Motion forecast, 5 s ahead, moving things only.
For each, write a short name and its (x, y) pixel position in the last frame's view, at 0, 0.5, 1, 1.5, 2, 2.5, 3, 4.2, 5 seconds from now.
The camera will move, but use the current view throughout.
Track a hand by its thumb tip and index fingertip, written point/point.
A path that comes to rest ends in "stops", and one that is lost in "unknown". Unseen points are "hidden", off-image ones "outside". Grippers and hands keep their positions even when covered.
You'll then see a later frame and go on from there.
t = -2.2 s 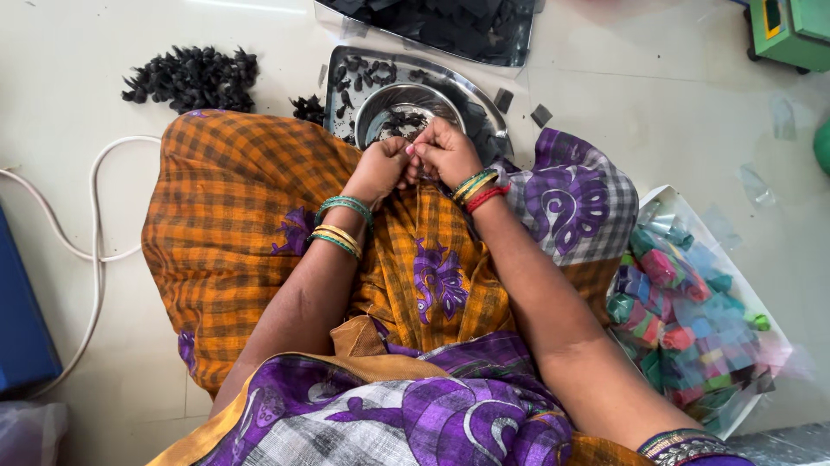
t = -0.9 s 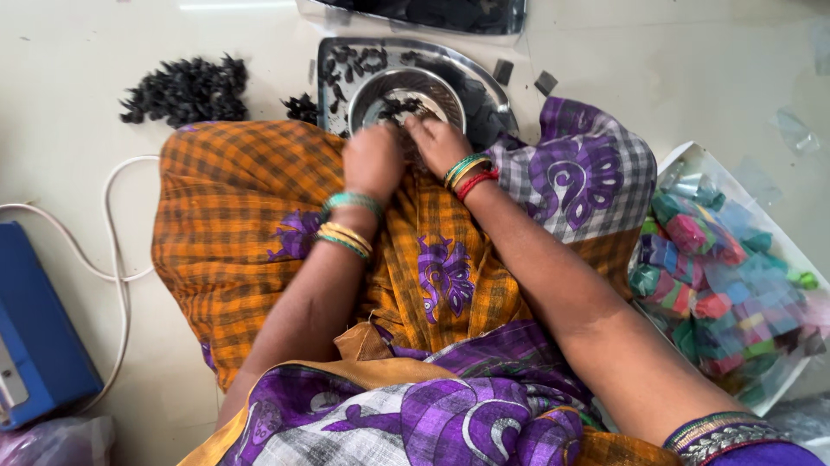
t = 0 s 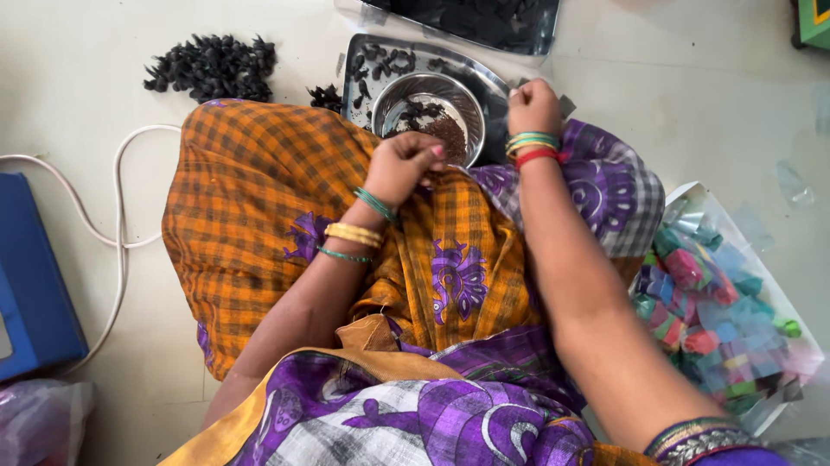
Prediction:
black fabric square: (516, 92) (437, 128) (432, 134) (427, 127) (592, 89) (617, 418) (617, 418) hidden hidden
black fabric wrapper piece: (535, 89) (535, 89) (535, 89) (535, 89) (535, 89) (535, 89) (532, 87) (451, 143) (439, 144)
left hand: (443, 151)/(443, 146) (430, 129)/(424, 114) (426, 126)/(429, 115) (402, 108)/(402, 111) (404, 110)/(401, 106) (402, 121)/(399, 120) (402, 121)/(399, 117) (450, 146)/(444, 143) (426, 133)/(427, 133)
right hand: (515, 97)/(516, 98) (450, 121)/(448, 124) (445, 129)/(442, 122) (445, 124)/(443, 124) (572, 126)/(576, 112) (617, 198)/(618, 195) (540, 124)/(520, 103) (459, 141)/(450, 134) (452, 144)/(456, 133)

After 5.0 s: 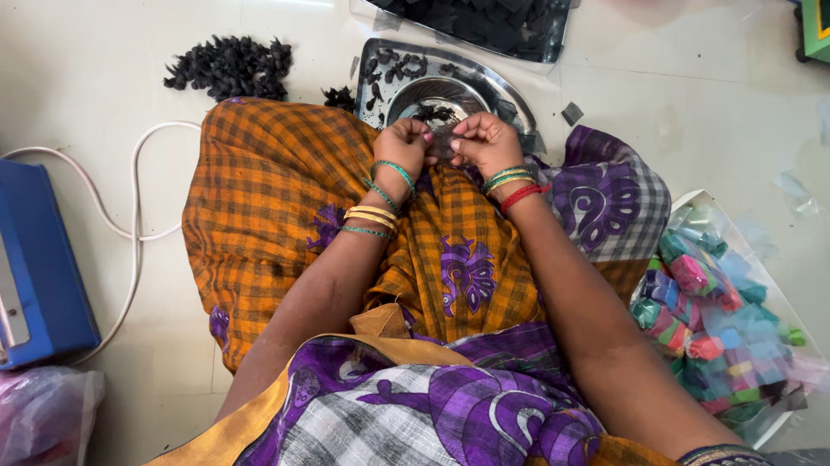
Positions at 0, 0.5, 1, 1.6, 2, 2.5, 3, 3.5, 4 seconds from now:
black fabric wrapper piece: (442, 141) (425, 138) (423, 139) (419, 144) (425, 144) stops
left hand: (430, 131)/(431, 131) (415, 146)/(411, 140) (413, 139)/(413, 133) (416, 151)/(420, 142) stops
right hand: (456, 142)/(460, 132) (450, 159)/(439, 148) (451, 157)/(444, 158) (423, 144)/(425, 143) (446, 165)/(452, 161) (453, 128)/(454, 134) (428, 143)/(428, 144) (428, 144)/(437, 143) (436, 142)/(437, 137)

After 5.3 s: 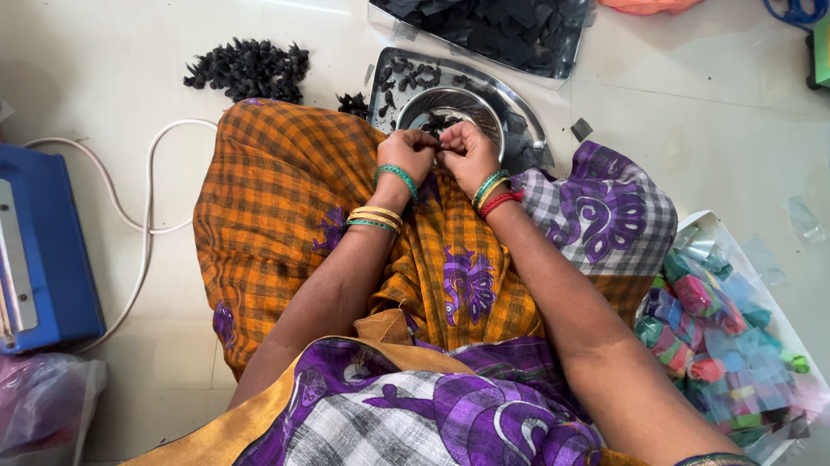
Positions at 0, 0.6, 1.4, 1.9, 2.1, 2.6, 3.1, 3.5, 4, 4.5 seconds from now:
black fabric wrapper piece: (437, 144) (438, 138) (440, 143) (431, 147) (438, 149) (441, 139) (440, 140) (444, 146) (425, 132) (440, 146)
left hand: (426, 148)/(429, 140) (434, 146)/(431, 126) (439, 145)/(431, 135) (434, 153)/(422, 126) (431, 153)/(423, 135) (441, 140)/(449, 135) (435, 133)/(443, 138) (445, 149)/(446, 145) (421, 124)/(432, 138) (445, 139)/(449, 153)
right hand: (441, 152)/(442, 141) (447, 147)/(440, 131) (447, 147)/(443, 140) (445, 146)/(445, 148) (448, 143)/(453, 143) (450, 140)/(454, 135) (456, 145)/(452, 136) (451, 151)/(451, 144) (468, 135)/(471, 132) (455, 145)/(452, 140)

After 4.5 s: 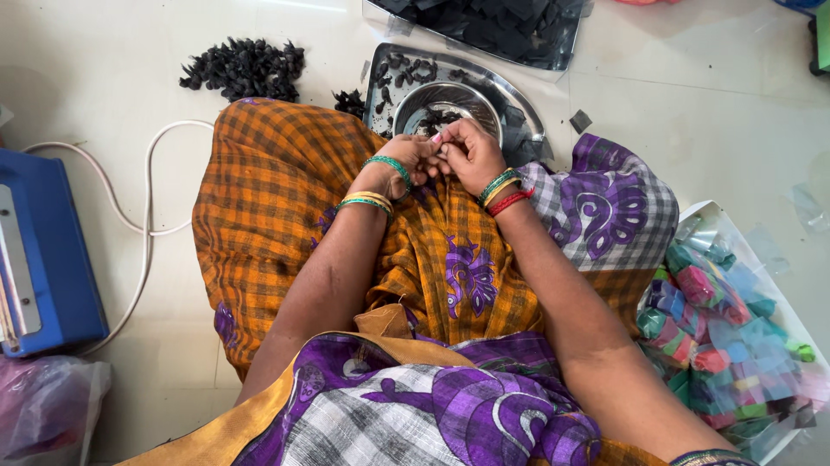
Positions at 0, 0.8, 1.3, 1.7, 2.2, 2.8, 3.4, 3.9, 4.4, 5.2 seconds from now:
black fabric wrapper piece: (433, 144) (434, 136) (436, 137) (450, 144) (439, 142) (450, 142) (448, 143) (408, 82) hidden hidden
left hand: (438, 137)/(442, 150) (437, 130)/(435, 146) (439, 138)/(439, 154) (450, 139)/(446, 145) (442, 140)/(442, 153) (445, 140)/(444, 143) (444, 142)/(445, 149) (415, 92)/(416, 95) (464, 156)/(458, 157) (454, 148)/(451, 151)
right hand: (448, 143)/(445, 138) (443, 145)/(439, 127) (445, 138)/(443, 141) (460, 124)/(457, 152) (447, 143)/(447, 141) (461, 118)/(460, 156) (455, 129)/(464, 155) (528, 117)/(532, 130) (550, 132)/(561, 130) (555, 110)/(568, 98)

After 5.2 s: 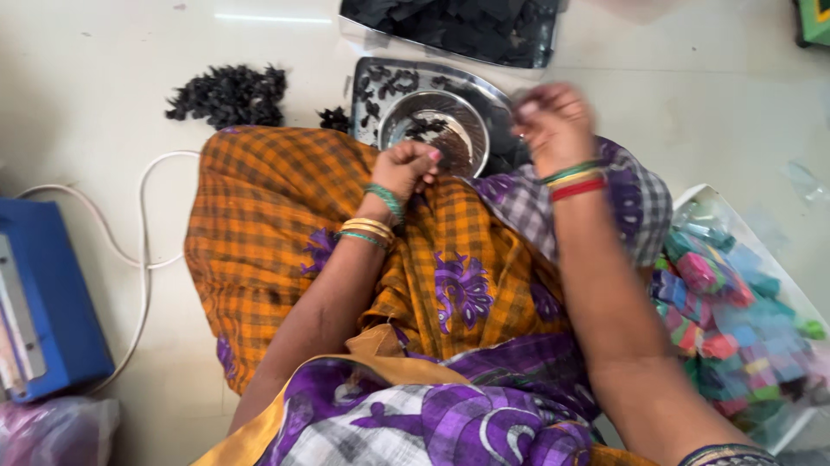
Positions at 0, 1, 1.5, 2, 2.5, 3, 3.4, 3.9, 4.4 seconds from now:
black fabric wrapper piece: (523, 106) (434, 148) (432, 149) (424, 145) (405, 144) (410, 144) (413, 157) stops
left hand: (437, 154)/(434, 157) (479, 191)/(445, 207) (470, 191)/(443, 194) (427, 144)/(412, 139) (392, 135)/(392, 140) (402, 139)/(403, 140) (402, 155)/(409, 150) (402, 156)/(407, 149) (410, 160)/(417, 156)
right hand: (530, 108)/(541, 96) (507, 132)/(534, 112) (443, 151)/(440, 143) (433, 148)/(432, 143) (431, 182)/(450, 157) (438, 169)/(442, 167) (412, 145)/(419, 143) (426, 133)/(427, 134) (422, 142)/(415, 132)

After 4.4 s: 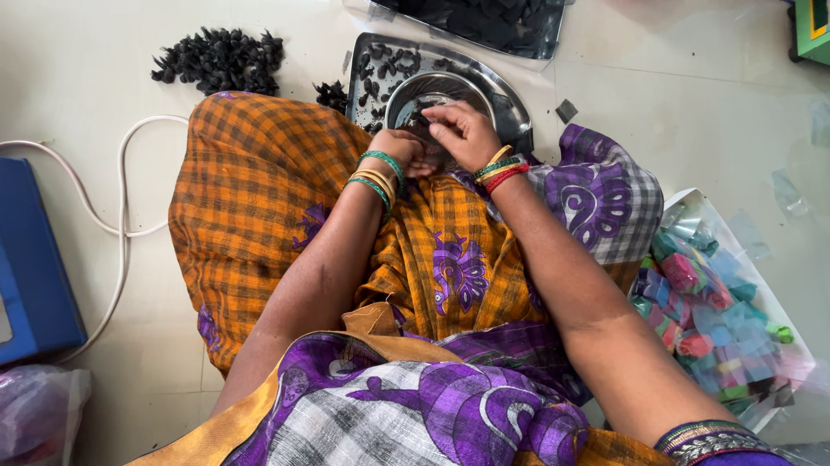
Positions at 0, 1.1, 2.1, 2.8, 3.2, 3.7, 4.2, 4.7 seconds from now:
black fabric wrapper piece: (428, 142) (433, 139) (434, 132) (430, 132) (428, 132) (423, 140) (438, 136) (434, 125)
left hand: (418, 146)/(425, 142) (420, 134)/(421, 127) (418, 127)/(422, 121) (425, 136)/(424, 132) (428, 133)/(423, 127) (419, 139)/(405, 124) (441, 142)/(444, 131) (432, 132)/(439, 121)
right hand: (434, 127)/(428, 117) (447, 129)/(444, 120) (448, 137)/(438, 123) (436, 136)/(436, 118) (439, 137)/(430, 130) (434, 142)/(434, 138) (445, 130)/(456, 119) (439, 123)/(447, 114)

